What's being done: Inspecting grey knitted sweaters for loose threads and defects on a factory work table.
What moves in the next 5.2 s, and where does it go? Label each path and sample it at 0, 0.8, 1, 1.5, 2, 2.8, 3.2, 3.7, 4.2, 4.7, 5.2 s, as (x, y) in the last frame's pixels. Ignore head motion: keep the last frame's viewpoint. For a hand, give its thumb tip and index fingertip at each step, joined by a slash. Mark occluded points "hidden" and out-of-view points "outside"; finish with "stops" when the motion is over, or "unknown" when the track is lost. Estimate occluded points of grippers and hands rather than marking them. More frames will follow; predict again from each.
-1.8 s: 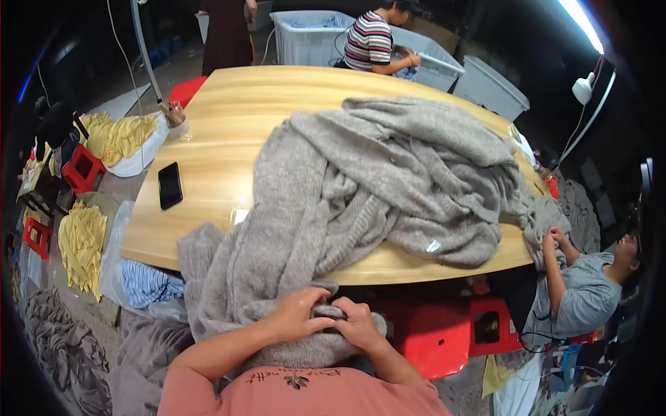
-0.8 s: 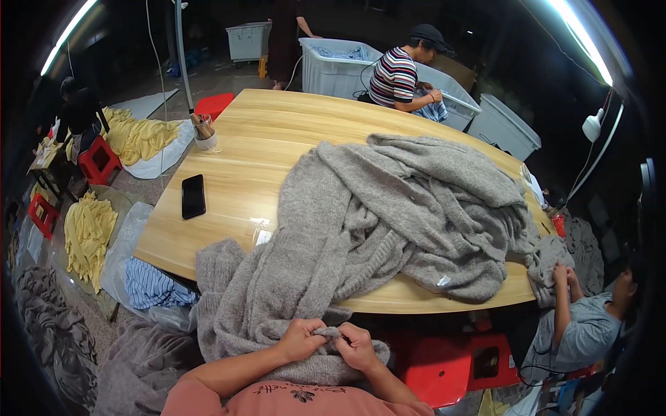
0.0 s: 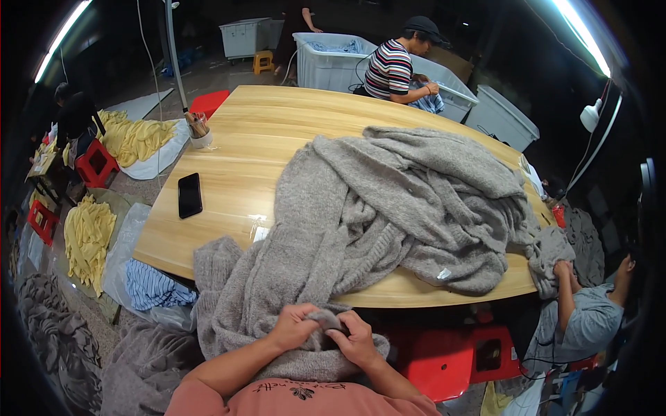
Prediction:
grey knitted sweater: (283, 293) (324, 319) (310, 317) (298, 306) (304, 311) (314, 330) (280, 316) (272, 323) (268, 316) stops
left hand: (322, 322)/(326, 318) (257, 232)/(261, 226) (289, 269)/(292, 262) (341, 316)/(343, 316) (308, 284)/(312, 277) (338, 312)/(344, 306) (341, 334)/(342, 331) (350, 335)/(342, 337) (336, 335)/(341, 329) (339, 330)/(340, 325) (334, 339)/(337, 333)
right hand: (335, 329)/(337, 322) (447, 329)/(447, 324) (384, 333)/(385, 331) (342, 341)/(341, 333) (334, 352)/(334, 344) (419, 338)/(424, 320) (344, 364)/(330, 357) (362, 339)/(357, 332) (359, 336)/(352, 323) (352, 332)/(351, 324) (345, 334)/(344, 328)

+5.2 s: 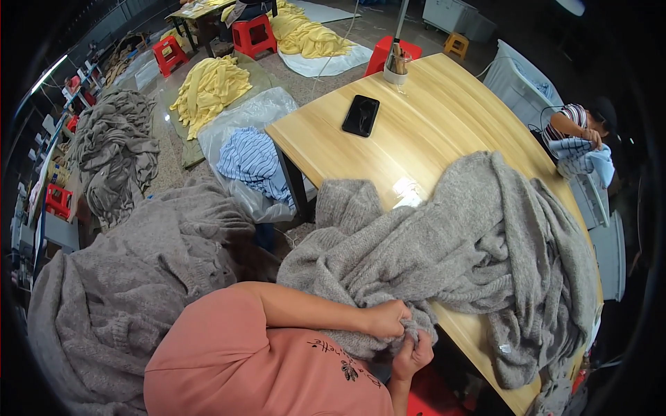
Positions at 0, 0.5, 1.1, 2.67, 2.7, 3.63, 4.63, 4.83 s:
grey knitted sweater: (369, 270) (368, 270) (366, 270) (366, 270) (366, 270) (366, 267) (378, 281) (379, 280)
left hand: (399, 331)/(404, 329) (410, 330)/(407, 329) (409, 329)/(405, 328) (401, 326)/(411, 325) (401, 327)/(410, 326) (396, 324)/(401, 321) (395, 337)/(385, 328) (397, 334)/(392, 329)

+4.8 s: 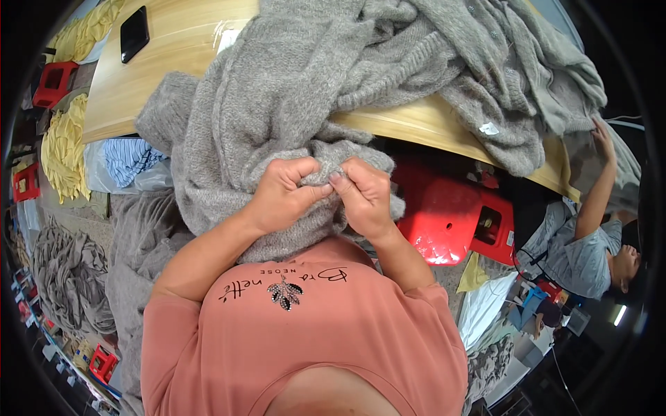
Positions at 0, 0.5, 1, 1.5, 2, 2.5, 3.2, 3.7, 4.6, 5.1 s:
grey knitted sweater: (252, 151) (296, 179) (277, 175) (274, 143) (268, 139) (265, 134) (264, 137) (270, 136) (270, 142) (268, 145)
left hand: (331, 189)/(320, 187) (293, 126)/(298, 115) (149, 58)/(158, 52) (345, 163)/(344, 165) (340, 184)/(345, 179) (318, 182)/(337, 170) (318, 168)/(335, 152) (332, 169)/(340, 161) (338, 171)/(337, 175) (335, 179)/(339, 178)
right hand: (333, 177)/(340, 183) (380, 213)/(389, 185) (372, 234)/(371, 216) (354, 221)/(354, 210) (357, 193)/(357, 189) (354, 187)/(350, 168) (407, 163)/(404, 151) (359, 172)/(361, 161) (361, 163)/(356, 169) (345, 181)/(345, 175)

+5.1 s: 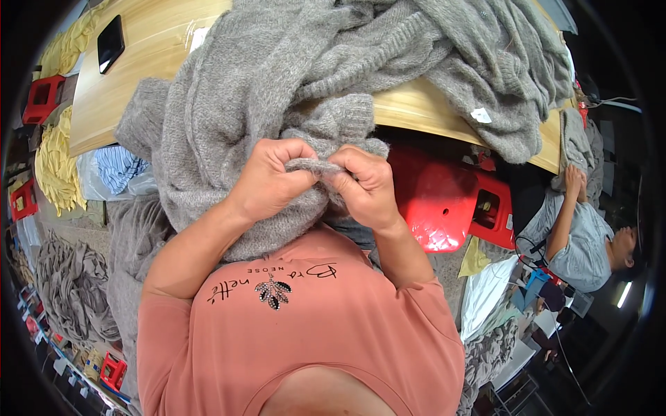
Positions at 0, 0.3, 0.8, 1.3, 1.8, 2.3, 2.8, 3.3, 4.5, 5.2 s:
grey knitted sweater: (241, 146) (240, 148) (272, 174) (277, 181) (268, 168) (256, 164) (251, 158) (243, 157) (240, 150) (243, 154)
left hand: (313, 176)/(318, 174) (319, 172)/(321, 172) (310, 121)/(313, 121) (326, 155)/(332, 157) (326, 136)/(330, 134) (318, 164)/(320, 159) (333, 169)/(335, 172) (316, 157)/(318, 149) (298, 164)/(319, 147) (314, 151)/(316, 146)
right hand: (326, 177)/(324, 170) (337, 162)/(338, 159) (343, 188)/(342, 177) (353, 248)/(354, 233) (356, 224)/(354, 213) (369, 183)/(356, 154) (345, 189)/(341, 182) (342, 164)/(332, 152) (336, 168)/(331, 154) (368, 164)/(366, 151)

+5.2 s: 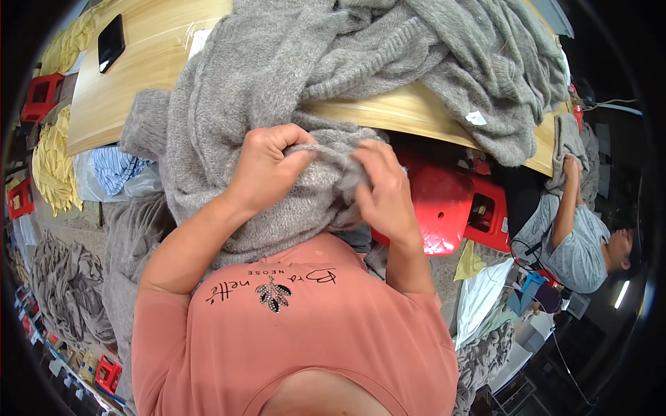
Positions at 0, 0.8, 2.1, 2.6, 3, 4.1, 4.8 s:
grey knitted sweater: (241, 156) (248, 168) (251, 173) (246, 161) (243, 161) stops
left hand: (311, 153)/(314, 149) (314, 147)/(312, 148) (313, 150)/(314, 149) (332, 175)/(333, 178) (321, 170)/(317, 166) (312, 157)/(308, 157) (303, 136)/(300, 138)
right hand: (364, 167)/(362, 154) (368, 163)/(372, 161) (375, 219)/(371, 209) (352, 196)/(346, 181) (346, 183)/(336, 166) (334, 184)/(330, 164) (323, 157)/(319, 147)

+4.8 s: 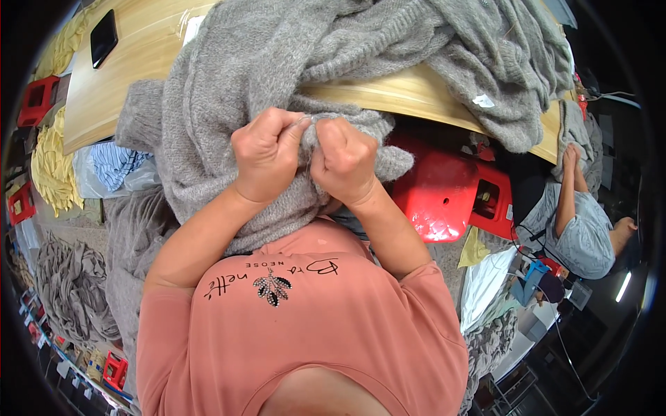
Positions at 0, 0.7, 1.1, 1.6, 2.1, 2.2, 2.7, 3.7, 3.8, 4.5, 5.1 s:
grey knitted sweater: (237, 146) (255, 155) (255, 154) (254, 158) (255, 150) (256, 150) (251, 145) (265, 155) (268, 156) (249, 150) (273, 169)
left hand: (304, 119)/(301, 121) (295, 101)/(291, 109) (301, 103)/(297, 115) (291, 112)/(288, 121) (300, 141)/(300, 138) (302, 153)/(302, 151) (295, 160)/(296, 153) (331, 129)/(326, 125) (335, 144)/(332, 130) (332, 173)/(330, 168) (273, 73)/(281, 74)
right hand: (326, 140)/(321, 130) (314, 126)/(311, 118) (319, 130)/(314, 120) (309, 134)/(312, 133) (325, 159)/(313, 143) (327, 173)/(315, 158) (320, 162)/(316, 140) (352, 148)/(352, 136) (360, 140)/(358, 139) (328, 164)/(330, 164) (350, 185)/(347, 172)

